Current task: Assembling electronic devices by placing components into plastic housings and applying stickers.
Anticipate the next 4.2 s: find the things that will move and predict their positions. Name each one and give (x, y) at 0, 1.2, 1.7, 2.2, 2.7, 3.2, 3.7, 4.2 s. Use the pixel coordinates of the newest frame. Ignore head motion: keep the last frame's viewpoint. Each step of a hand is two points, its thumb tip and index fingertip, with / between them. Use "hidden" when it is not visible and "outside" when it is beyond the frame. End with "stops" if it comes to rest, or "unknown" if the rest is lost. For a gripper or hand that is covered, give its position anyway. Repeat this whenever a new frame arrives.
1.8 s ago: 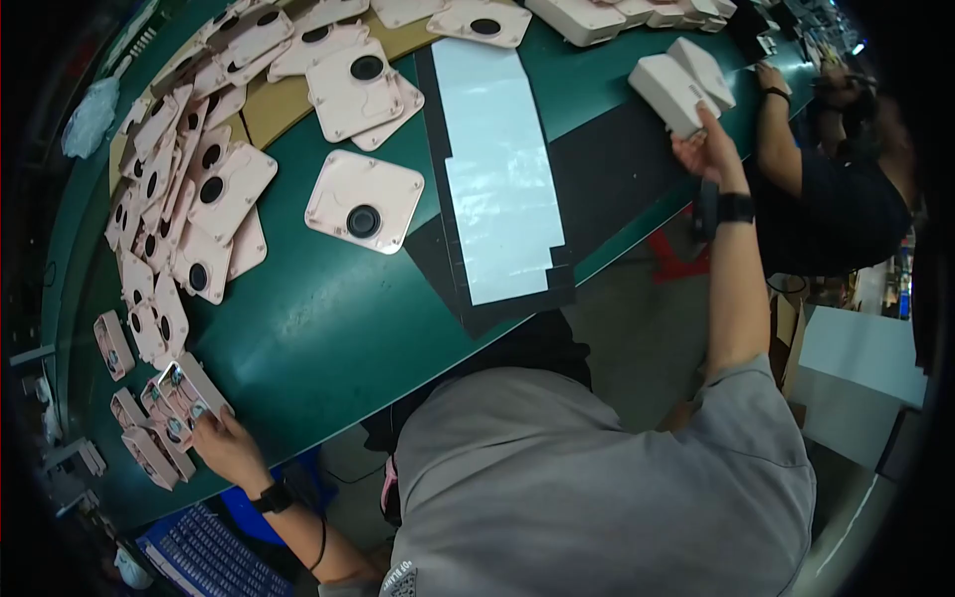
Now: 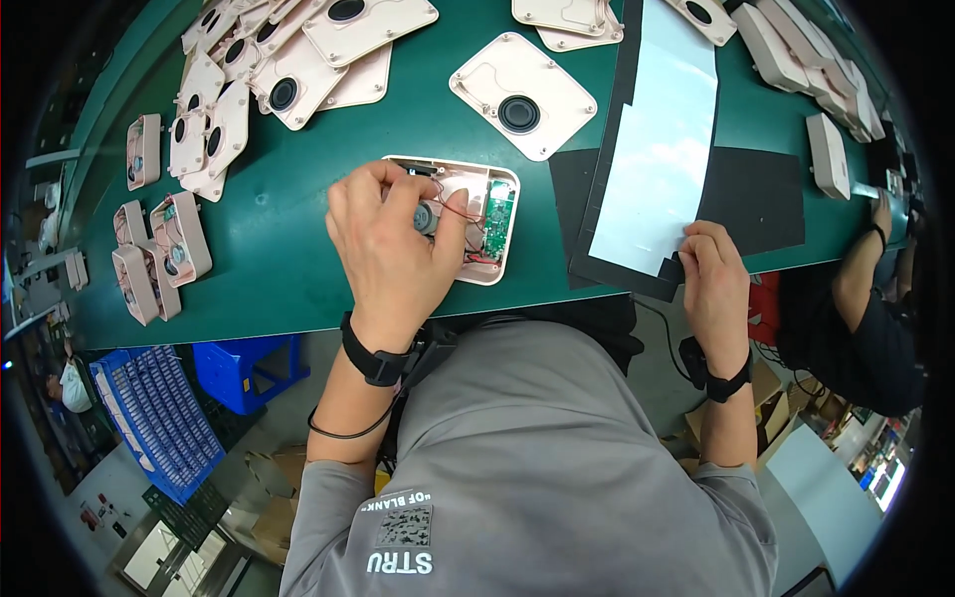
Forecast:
pink housing with electronics: (452, 219) (472, 240) (467, 241) (462, 246) stops
small black tape strip: (679, 261) hidden (510, 270) (493, 273) (439, 285) (449, 279) stops
left hand: (456, 204)/(427, 193) (443, 268)/(451, 257) (483, 284)/(467, 267) (482, 285)/(473, 275) (464, 289)/(462, 280) (468, 289)/(466, 281) (476, 286)/(466, 282) (472, 282)/(466, 277)
right hand: (690, 251)/(692, 249) (580, 230)/(573, 233) (549, 266)/(545, 266) (539, 254)/(538, 258) (493, 270)/(490, 262) (492, 271)/(487, 258) (498, 269)/(487, 252) (499, 270)/(484, 260)

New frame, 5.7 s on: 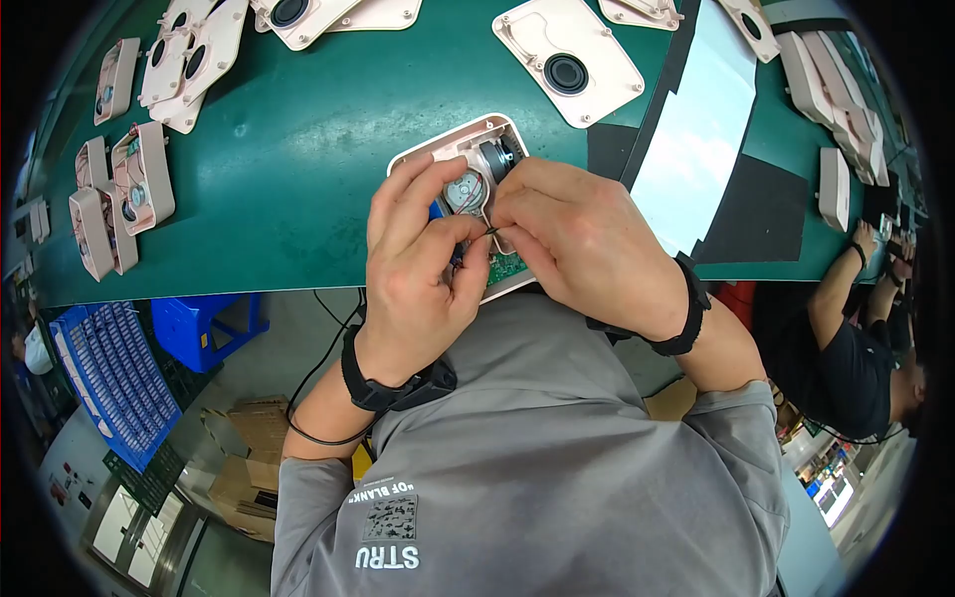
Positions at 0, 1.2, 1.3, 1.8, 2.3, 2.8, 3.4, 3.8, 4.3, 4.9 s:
pink housing with electronics: (470, 206) (476, 199) (477, 189) (472, 181) (484, 181) (480, 184) (495, 176) (489, 177) (502, 179) (503, 186)
pink cover with speaker: (567, 60) (567, 60) (567, 60) (567, 60) (567, 60) (567, 60) (567, 60) (567, 60) (566, 51) (691, 270)
small black tape strip: (491, 231) (519, 174) stops
left hand: (475, 243)/(473, 233) (480, 267)/(466, 240) (470, 279)/(449, 223) (503, 234)/(458, 96) (480, 197)/(467, 114) (483, 197)/(468, 131) (480, 191)/(497, 159) (480, 198)/(505, 176) (483, 200)/(496, 160) (502, 252)/(469, 150)
right hand: (516, 236)/(511, 226) (562, 205)/(557, 185) (559, 172)/(557, 149) (505, 219)/(500, 193) (535, 213)/(529, 195) (518, 189)/(511, 163) (562, 206)/(559, 187) (527, 189)/(539, 182) (530, 65)/(560, 55) (721, 185)/(662, 204)

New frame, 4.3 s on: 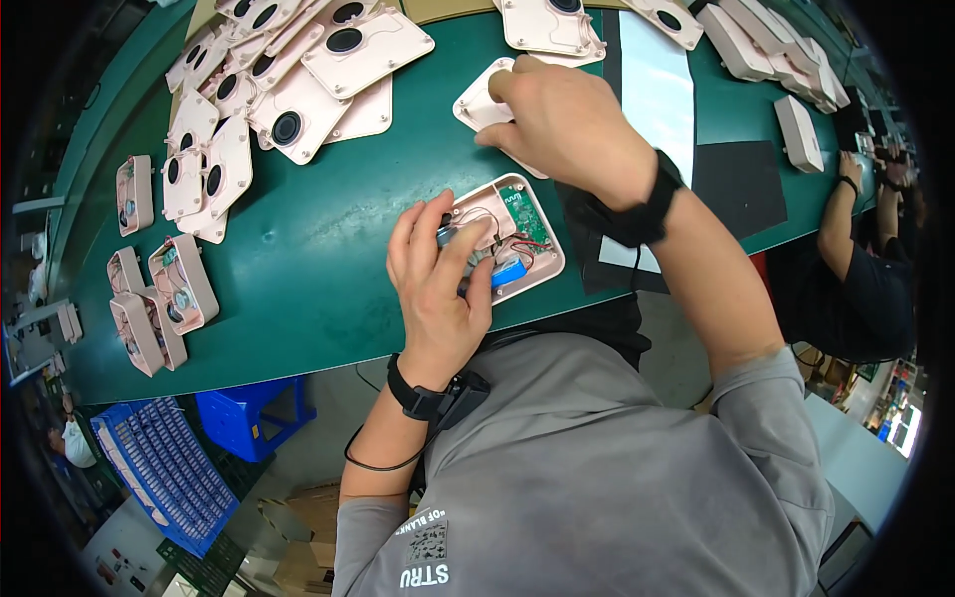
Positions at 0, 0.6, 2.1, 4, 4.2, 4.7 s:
pink housing with electronics: (492, 242) (488, 249) (466, 219) (474, 246) (482, 259) (625, 254)
pink cover with speaker: (515, 116) (639, 257) (472, 231) (478, 254) (487, 265) (632, 264)
left hand: (482, 263)/(482, 228) (501, 301)/(454, 229) (434, 275)/(429, 303) (525, 335)/(502, 252) (546, 336)/(534, 253) (515, 332)/(472, 238)
right hand: (489, 139)/(510, 122) (642, 194)/(605, 227) (551, 217)/(545, 191) (536, 247)/(551, 252) (541, 246)/(554, 246) (603, 253)/(604, 243)

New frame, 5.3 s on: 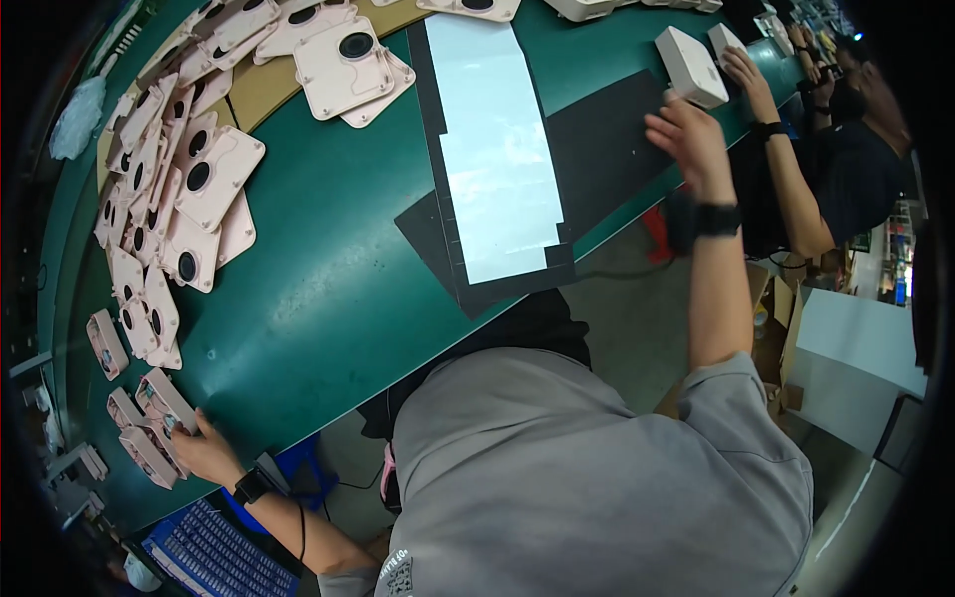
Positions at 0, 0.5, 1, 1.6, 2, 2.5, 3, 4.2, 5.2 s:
pink housing with electronics: (167, 404) (231, 373) (335, 301) (327, 304) (334, 302) (332, 303) (333, 302) (341, 293) (329, 299)
small black tape strip: hidden hidden (569, 231) (587, 226) (540, 235) (521, 234) (517, 230) hidden hidden
left hand: (194, 408)/(179, 423) (266, 401)/(256, 406) (311, 352)/(292, 328) (341, 306)/(306, 279) (353, 314)/(350, 292) (350, 319)/(329, 302) (366, 330)/(340, 320) (377, 325)/(372, 320) (370, 321)/(354, 320)
right hand: (674, 96)/(661, 100) (570, 235)/(565, 223) (581, 230)/(578, 225) (602, 220)/(605, 223) (553, 223)/(556, 225) (535, 224)/(537, 226) (527, 220)/(527, 222) (378, 284)/(368, 285) (369, 294)/(367, 287)

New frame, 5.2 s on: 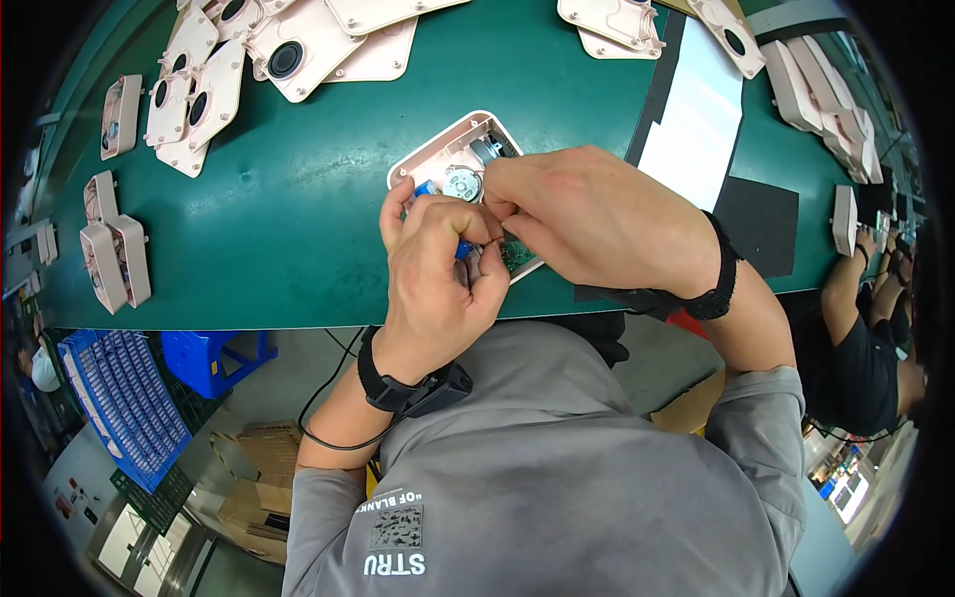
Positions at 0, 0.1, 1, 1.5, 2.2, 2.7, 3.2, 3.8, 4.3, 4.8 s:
pink housing with electronics: (467, 199) (468, 197) (478, 204) (479, 206) (476, 204) (473, 204) (474, 206) (474, 204) (477, 208) (483, 213)
small black tape strip: hidden hidden (508, 227) (510, 240) (506, 240) (501, 241) (497, 234) (500, 232) (499, 234) (518, 210)
left hand: (485, 245)/(484, 238) (488, 248)/(487, 240) (495, 240)/(486, 246) (492, 246)/(488, 237) (491, 245)/(494, 240) (487, 248)/(476, 237) (480, 241)/(464, 240) (479, 242)/(479, 239) (474, 242)/(473, 230) (453, 258)/(445, 138)
right hand: (515, 221)/(520, 213) (516, 221)/(520, 211) (527, 234)/(529, 221) (528, 239)/(522, 228) (525, 236)/(519, 227) (520, 240)/(518, 229) (518, 237)/(510, 226) (522, 238)/(517, 228) (528, 232)/(517, 214) (555, 179)/(543, 167)

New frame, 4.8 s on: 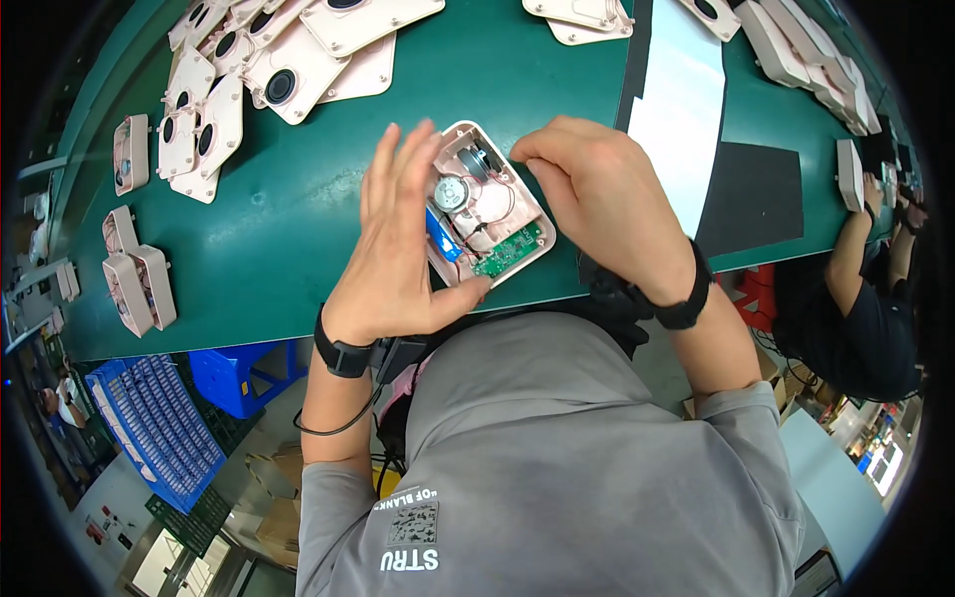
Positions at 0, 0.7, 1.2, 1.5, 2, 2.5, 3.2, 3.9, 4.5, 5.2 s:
left hand: (455, 253)/(429, 139) (506, 235)/(417, 129) (511, 247)/(441, 139) (494, 243)/(454, 150) (470, 222)/(471, 206) (474, 223)/(462, 171) (476, 226)/(471, 161) (480, 222)/(497, 184) (478, 219)/(508, 195) (474, 230)/(506, 214)
right hand: (542, 165)/(530, 155) (510, 223)/(513, 186) (506, 229)/(506, 210) (520, 233)/(524, 219) (511, 239)/(513, 226) (506, 264)/(506, 247) (516, 229)/(508, 212) (520, 195)/(516, 179) (553, 218)/(548, 197) (541, 214)/(531, 197)

